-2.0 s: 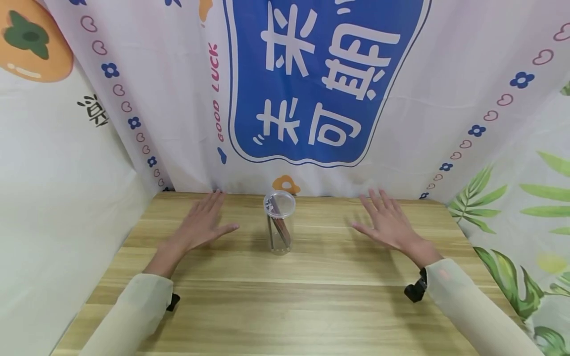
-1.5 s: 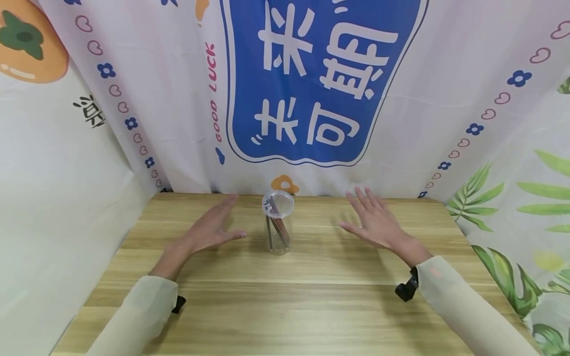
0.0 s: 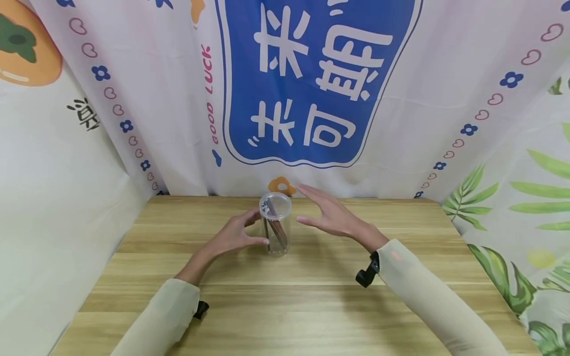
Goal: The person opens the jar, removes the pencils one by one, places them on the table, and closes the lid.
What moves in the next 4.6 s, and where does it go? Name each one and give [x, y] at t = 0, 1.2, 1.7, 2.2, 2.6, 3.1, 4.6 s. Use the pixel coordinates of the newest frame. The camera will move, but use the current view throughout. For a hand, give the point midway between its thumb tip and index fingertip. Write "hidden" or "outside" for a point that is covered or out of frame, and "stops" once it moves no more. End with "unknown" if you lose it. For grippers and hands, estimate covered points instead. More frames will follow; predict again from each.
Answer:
right hand: [289, 201] [271, 205] stops

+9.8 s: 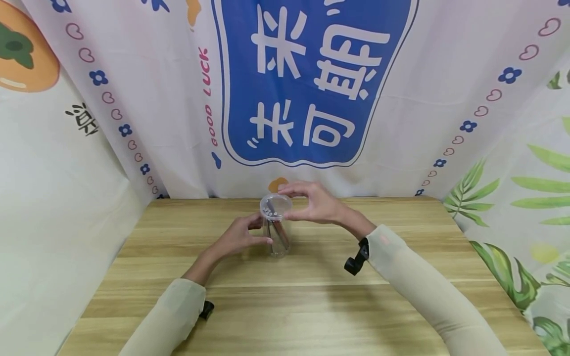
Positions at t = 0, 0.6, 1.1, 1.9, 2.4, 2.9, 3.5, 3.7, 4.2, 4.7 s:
clear round plastic lid: [276, 206] [275, 206] [276, 206] [277, 201] [285, 198] [302, 202] [319, 222] [317, 237] [308, 262] [291, 280]
left hand: [265, 225] [265, 226] [265, 226] [265, 227] [266, 229] [265, 225] [263, 216] stops
right hand: [273, 206] [267, 211] [267, 209] [269, 203] [275, 201] [293, 204] [311, 227] [309, 240] [297, 265] [286, 278]

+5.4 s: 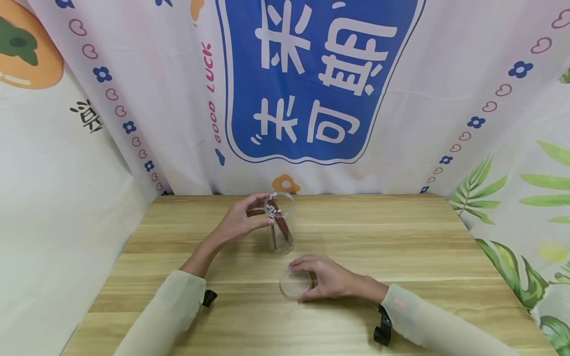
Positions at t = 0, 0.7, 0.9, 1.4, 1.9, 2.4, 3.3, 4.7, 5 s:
right hand: [287, 284] [290, 282] [293, 274] [301, 244] [297, 219] [288, 204] [273, 207] stops

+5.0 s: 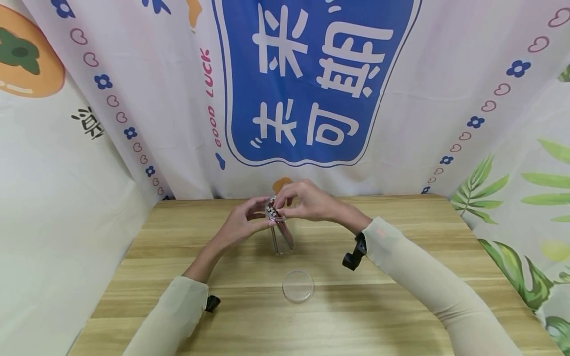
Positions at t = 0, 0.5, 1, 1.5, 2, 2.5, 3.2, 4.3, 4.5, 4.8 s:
red pencil with white eraser: [284, 228] [284, 228] [283, 224] [281, 215] [286, 207] [290, 198] [300, 184] [320, 176] [327, 179] [334, 188]
right hand: [270, 211] [272, 209] [272, 205] [274, 196] [280, 185] [286, 175] [302, 157] [328, 140] [332, 143] [337, 150]

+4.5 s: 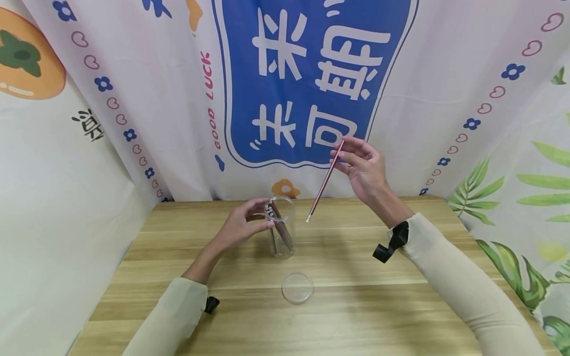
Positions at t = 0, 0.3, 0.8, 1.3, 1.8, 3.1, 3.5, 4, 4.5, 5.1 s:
red pencil with white eraser: [326, 180] [333, 189] [339, 199] [342, 214] [345, 238] [334, 267] [334, 272] stops
right hand: [331, 145] [335, 151] [340, 162] [338, 178] [332, 203] [321, 235] [319, 239] [317, 242] stops

